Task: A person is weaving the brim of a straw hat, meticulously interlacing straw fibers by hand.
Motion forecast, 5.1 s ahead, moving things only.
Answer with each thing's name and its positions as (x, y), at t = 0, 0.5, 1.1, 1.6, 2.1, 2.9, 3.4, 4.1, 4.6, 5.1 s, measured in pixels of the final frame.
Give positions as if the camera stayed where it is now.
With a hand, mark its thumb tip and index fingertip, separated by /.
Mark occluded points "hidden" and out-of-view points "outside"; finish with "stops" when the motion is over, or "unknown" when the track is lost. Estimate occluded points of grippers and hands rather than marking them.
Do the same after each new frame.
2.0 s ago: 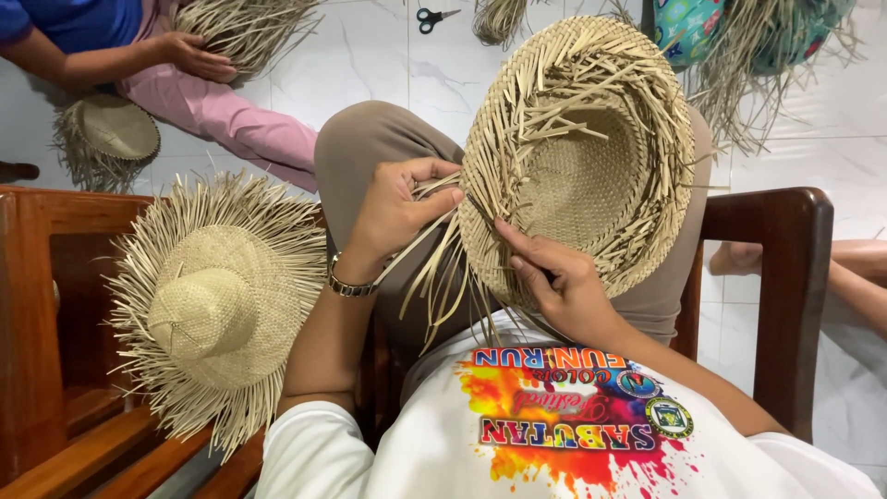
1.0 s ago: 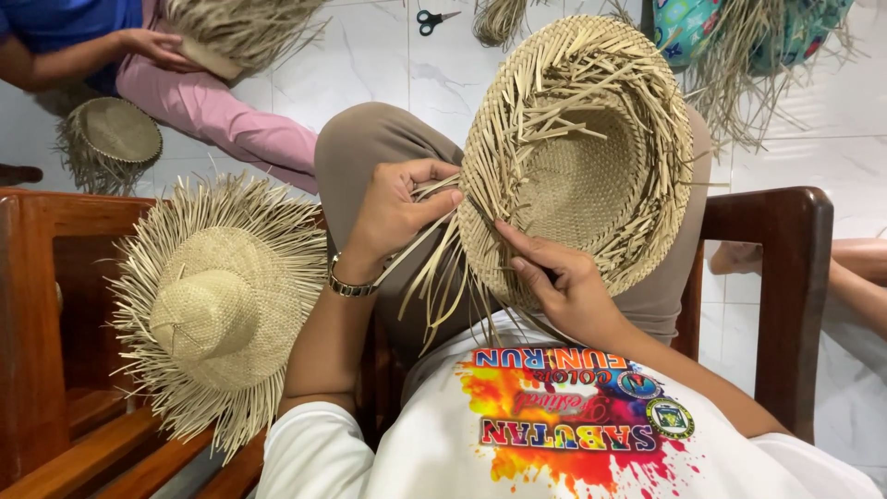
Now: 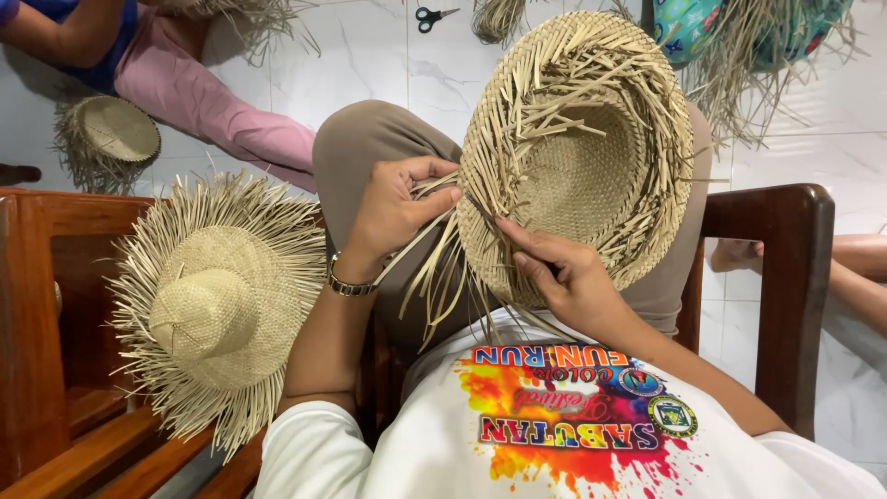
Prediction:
partly woven straw hat: (577, 158) (575, 157) (571, 148) (570, 150) (566, 142) (561, 131) (561, 132) (567, 139) (572, 137) (571, 133)
thin metal weaving tool: (482, 209) (482, 211) (478, 205) (475, 201) (474, 201) (475, 198) (471, 198) (468, 192) (474, 192) (469, 200)
left hand: (457, 187)/(459, 165) (453, 184)/(456, 163) (454, 180)/(457, 161) (457, 182)/(459, 163) (451, 177)/(461, 175) (460, 183)/(459, 184) (463, 195)/(460, 190) (442, 178)/(461, 189) (434, 217)/(442, 236) (447, 179)/(446, 181)
right hand: (517, 257)/(500, 223) (509, 253)/(494, 222) (507, 246)/(491, 220) (507, 248)/(486, 215) (497, 244)/(480, 214) (512, 229)/(490, 214) (495, 226)/(482, 207) (492, 227)/(481, 197) (492, 226)/(483, 198) (492, 234)/(483, 210)

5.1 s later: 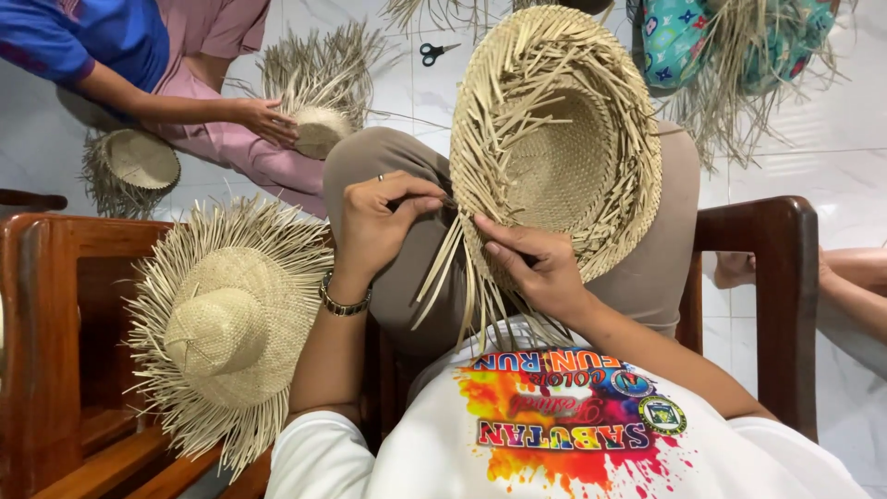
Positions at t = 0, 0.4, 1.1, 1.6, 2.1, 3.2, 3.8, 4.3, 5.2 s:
partly woven straw hat: (556, 150) (553, 151) (556, 157) (554, 155) (558, 151) (559, 153) (560, 153) (558, 156) (566, 195)
thin metal weaving tool: (466, 213) (464, 214) (468, 211) (479, 219) (481, 219) (509, 245) (524, 254) (580, 175) (583, 204)
left hand: (444, 193)/(443, 196) (446, 193)/(445, 195) (453, 206)/(453, 208) (450, 200)/(446, 196) (457, 203)/(454, 202) (452, 200)/(452, 194) (455, 197)/(451, 189) (451, 203)/(451, 193) (451, 203)/(461, 190)
right hand: (488, 244)/(478, 222) (484, 244)/(474, 220) (483, 240)/(473, 216) (494, 245)/(481, 225) (518, 251)/(491, 228) (528, 275)/(514, 253) (540, 279)/(528, 253) (555, 189)/(569, 153) (585, 242)/(584, 208)

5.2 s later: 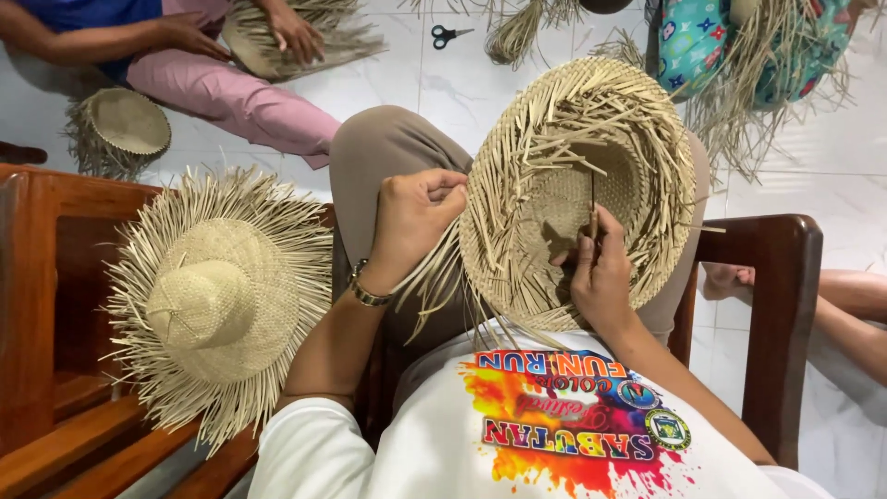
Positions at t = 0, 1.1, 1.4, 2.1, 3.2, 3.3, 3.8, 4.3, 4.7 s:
thin metal weaving tool: (593, 202) (497, 218) (496, 219) (491, 223) (523, 231) (508, 237) (493, 233) stops
left hand: (460, 189)/(471, 178) (457, 200)/(465, 191) (456, 199)/(464, 190) (454, 199)/(463, 187) (469, 200)/(474, 192) (464, 216)/(470, 201) (455, 217)/(460, 210) (454, 211)/(460, 206) (454, 206)/(461, 206)
right hand: (592, 241)/(594, 207) (516, 269)/(505, 232) (516, 270)/(507, 234) (506, 267)/(500, 227) (536, 278)/(531, 241) (526, 280)/(517, 245) (520, 280)/(505, 248) stops

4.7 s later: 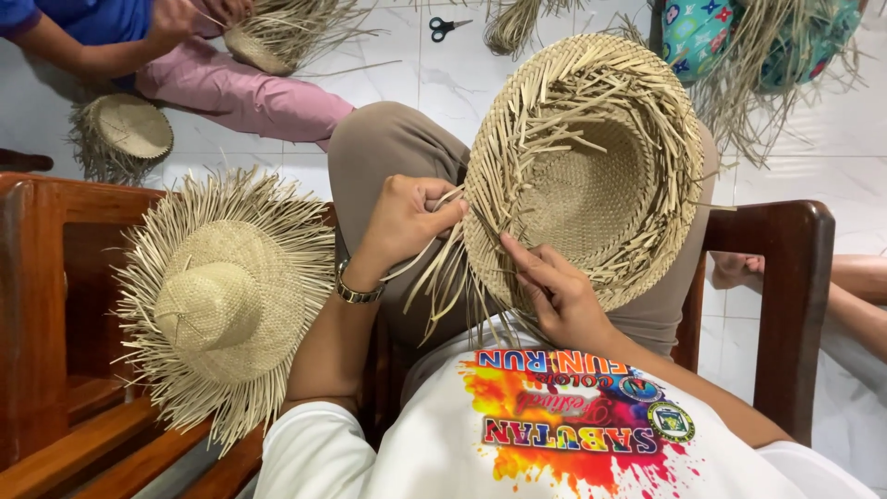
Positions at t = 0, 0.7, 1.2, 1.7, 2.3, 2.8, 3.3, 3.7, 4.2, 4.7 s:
thin metal weaving tool: (493, 229) (485, 225) (485, 227) (485, 223) (485, 220) (482, 217) (480, 213) (481, 209) (480, 213) (475, 206)
right hand: (523, 276)/(505, 241) (509, 274)/(494, 234) (502, 277)/(489, 231) (506, 266)/(493, 226) (515, 262)/(491, 230) (506, 269)/(486, 225) (498, 260)/(483, 221) (503, 257)/(487, 222) (502, 256)/(487, 224) (495, 250)/(482, 213)

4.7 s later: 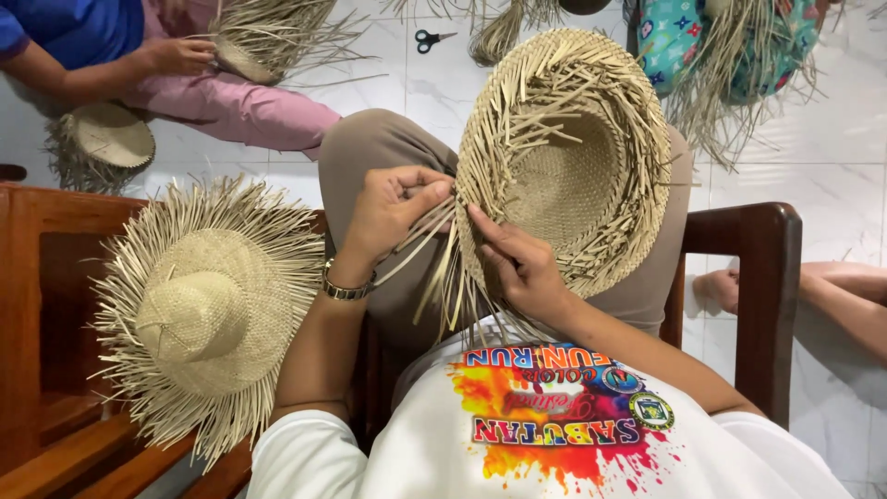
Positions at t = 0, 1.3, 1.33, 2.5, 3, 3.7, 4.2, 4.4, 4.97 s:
thin metal weaving tool: (464, 202) (462, 196) (462, 196) (465, 197) (466, 200) (465, 201) (476, 212) (477, 216) (498, 234)
left hand: (445, 185)/(450, 183) (437, 199)/(438, 205) (435, 198)/(438, 204) (447, 175)/(444, 180) (449, 176)/(446, 181) (452, 203)/(449, 208) (454, 192)/(460, 188) stops
right hand: (485, 246)/(471, 208) (484, 235)/(471, 201) (484, 236)/(471, 200) (488, 239)/(474, 204) (486, 240)/(472, 205) (483, 236)/(471, 200) (495, 243)/(482, 224) (491, 251)/(481, 227) (502, 254)/(493, 236)

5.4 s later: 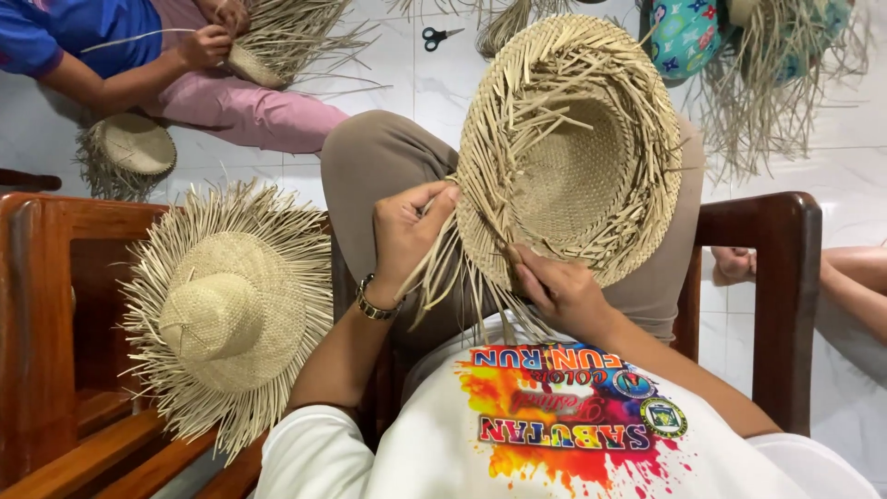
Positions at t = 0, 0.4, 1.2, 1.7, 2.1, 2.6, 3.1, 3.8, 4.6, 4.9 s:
partly woven straw hat: (570, 154) (569, 155) (572, 156) (569, 155) (569, 153) (568, 153) (560, 158) (545, 171) stops
thin metal weaving tool: (511, 248) (523, 262) (553, 187) (480, 212) (476, 209) (474, 201) (477, 205) (483, 211) (490, 224) (479, 223)
left hand: (453, 190)/(460, 184) (458, 186)/(457, 171) (462, 200)/(459, 183) (458, 198)/(460, 185) (457, 197)/(460, 186) (455, 193)/(463, 188) (454, 190)/(464, 185) (452, 194)/(461, 188) (446, 213)/(465, 194) (453, 215)/(463, 195)
right hand: (518, 267)/(508, 248) (529, 280)/(519, 263) (526, 243)/(544, 175) (516, 252)/(490, 223) (512, 249)/(485, 219) (492, 243)/(482, 209) (494, 246)/(482, 214) (500, 251)/(488, 219) (517, 258)/(493, 232) (519, 259)/(487, 234)

